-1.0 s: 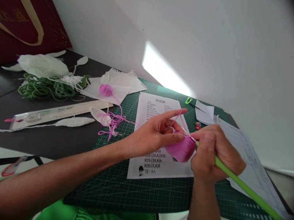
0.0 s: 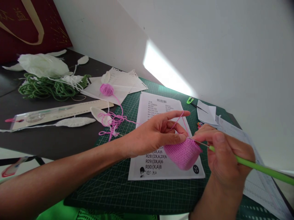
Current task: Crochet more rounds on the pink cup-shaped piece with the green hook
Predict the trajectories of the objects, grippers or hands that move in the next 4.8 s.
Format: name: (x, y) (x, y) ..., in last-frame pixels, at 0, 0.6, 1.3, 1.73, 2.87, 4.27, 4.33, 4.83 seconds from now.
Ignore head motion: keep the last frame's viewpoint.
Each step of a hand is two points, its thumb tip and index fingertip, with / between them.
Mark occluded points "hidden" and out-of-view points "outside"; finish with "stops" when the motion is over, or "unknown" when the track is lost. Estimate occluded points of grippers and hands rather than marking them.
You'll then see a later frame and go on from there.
pink cup-shaped crochet piece: (183, 153) (183, 152) (180, 152) (180, 142) (177, 141) (180, 148) (181, 148) (184, 153)
green-handled crochet hook: (244, 162) (244, 163) (243, 161) (230, 169) (232, 168) (219, 179) (221, 175) (246, 165)
left hand: (190, 139)/(196, 116) (191, 142)/(194, 116) (190, 137)/(191, 113) (185, 135)/(187, 108) (191, 128)/(182, 109) (197, 141)/(193, 121) (197, 142)/(194, 124) (197, 143)/(198, 130)
right hand: (214, 135)/(194, 138) (215, 133)/(195, 141) (211, 136)/(194, 142) (190, 132)/(190, 146) (209, 134)/(199, 152) (204, 139)/(197, 153) (208, 139)/(201, 158) (220, 134)/(225, 161)

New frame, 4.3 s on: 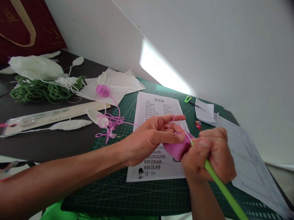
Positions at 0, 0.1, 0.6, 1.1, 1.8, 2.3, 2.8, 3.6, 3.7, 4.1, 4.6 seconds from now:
pink cup-shaped crochet piece: (177, 149) (178, 149) (181, 154) (179, 153) (180, 152) (182, 146) (185, 137) (181, 151) (181, 151) (180, 153) (179, 153)
green-handled crochet hook: (216, 178) (218, 175) (243, 163) (231, 166) (215, 169) (218, 167) (235, 161) (227, 156) (224, 153) (223, 150) (222, 150)
left hand: (193, 141)/(190, 120) (193, 142)/(191, 124) (193, 143)/(194, 130) (192, 144)/(190, 116) (194, 144)/(183, 108) (180, 126)/(188, 120) (179, 123)/(185, 117) (194, 146)/(181, 99) (194, 148)/(181, 100) (194, 148)/(179, 102) (194, 144)/(178, 103)
right hand: (201, 139)/(194, 153) (204, 139)/(199, 158) (217, 133)/(222, 160) unknown

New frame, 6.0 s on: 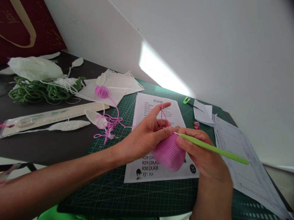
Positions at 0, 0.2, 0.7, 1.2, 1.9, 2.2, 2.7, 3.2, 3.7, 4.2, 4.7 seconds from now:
pink cup-shaped crochet piece: (169, 152) (173, 152) (176, 147) (174, 145) (174, 145) (174, 145) (173, 145) (173, 145) (173, 146) (173, 145) (167, 141)
green-handled crochet hook: (207, 146) (210, 148) (206, 139) (204, 138) (204, 138) (204, 138) (204, 139) (205, 140) (205, 140) (203, 139) (197, 137)
left hand: (184, 127)/(173, 105) (183, 125)/(173, 103) (177, 120)/(169, 98) (176, 118)/(168, 98) (176, 119)/(168, 98) (176, 119)/(168, 98) (176, 120)/(169, 98) (176, 119)/(168, 98) (176, 119)/(168, 98) (176, 119)/(167, 98) (173, 119)/(167, 100)
right hand: (176, 140)/(181, 150) (183, 146)/(189, 157) (193, 157)/(185, 134) (189, 156)/(176, 137) (187, 156)/(174, 135) (188, 157)/(174, 136) (188, 156)/(174, 136) (187, 157)/(174, 138) (187, 157)/(175, 138) (187, 154)/(176, 137) (175, 137)/(177, 139)

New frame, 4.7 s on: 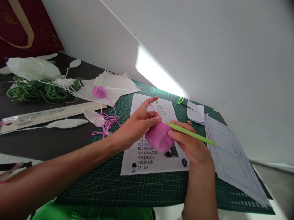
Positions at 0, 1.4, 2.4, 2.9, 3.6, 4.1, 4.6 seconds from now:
pink cup-shaped crochet piece: (160, 136) (160, 140) (164, 141) (165, 143) (162, 142) (161, 135) (160, 132)
green-handled crochet hook: (186, 131) (188, 141) (198, 142) (202, 141) (206, 146) (190, 146) (183, 150)
left hand: (165, 116)/(161, 100) (172, 120)/(165, 100) (172, 128)/(170, 104) (171, 129)/(170, 105) (169, 129)/(168, 101) (169, 123)/(161, 96) (167, 120)/(158, 95)
right hand: (167, 132)/(169, 134) (168, 122)/(167, 133) (180, 121)/(174, 134) (185, 124)/(175, 134) (182, 129)/(171, 135) (165, 124)/(171, 129) (169, 128)/(171, 132)

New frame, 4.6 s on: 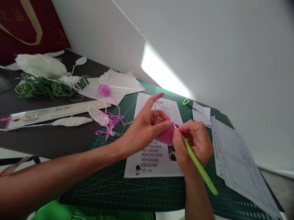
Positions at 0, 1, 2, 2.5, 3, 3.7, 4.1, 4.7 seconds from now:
pink cup-shaped crochet piece: (167, 135) (168, 135) (166, 138) (168, 139) (167, 142) (172, 147) (172, 145) (168, 140)
green-handled crochet hook: (192, 155) (204, 153) (207, 156) (214, 162) (223, 165) (219, 163) (210, 156) (189, 162)
left hand: (176, 122)/(166, 95) (173, 120)/(167, 101) (174, 123)/(168, 103) (175, 125)/(169, 103) (178, 126)/(170, 103) (183, 132)/(175, 108) (186, 131)/(175, 104) (183, 130)/(169, 104)
right hand: (177, 131)/(179, 135) (184, 130)/(187, 131) (188, 129)/(182, 133) (192, 130)/(188, 145) (198, 131)/(190, 144) (200, 131)/(188, 139) (191, 128)/(180, 137) (182, 131)/(178, 137)

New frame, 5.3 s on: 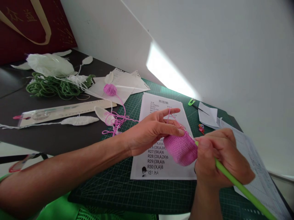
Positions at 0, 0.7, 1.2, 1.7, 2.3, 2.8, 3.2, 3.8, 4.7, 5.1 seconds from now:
pink cup-shaped crochet piece: (181, 149) (183, 151) (180, 153) (181, 151) (183, 145) (189, 137) (182, 144) (182, 149) (180, 152) (178, 154)
green-handled crochet hook: (227, 174) (245, 174) (223, 175) (225, 174) (222, 173) (232, 167) (229, 155) (227, 156) (237, 163) (241, 165)
left hand: (190, 134)/(183, 110) (190, 136)/(185, 113) (195, 141)/(187, 115) (196, 140)/(182, 109) (179, 122)/(184, 115) (183, 129)/(186, 124) (185, 121)/(181, 103) (193, 138)/(177, 96) (192, 139)/(178, 105) (192, 140)/(179, 105)
right hand: (199, 137)/(197, 147) (220, 141)/(227, 173) (198, 136)/(201, 154) (201, 137)/(189, 140) (210, 139)/(193, 138) (216, 134)/(196, 134) (209, 127)/(193, 137) (204, 128)/(189, 139) (217, 136)/(194, 139) (218, 141)/(194, 142)

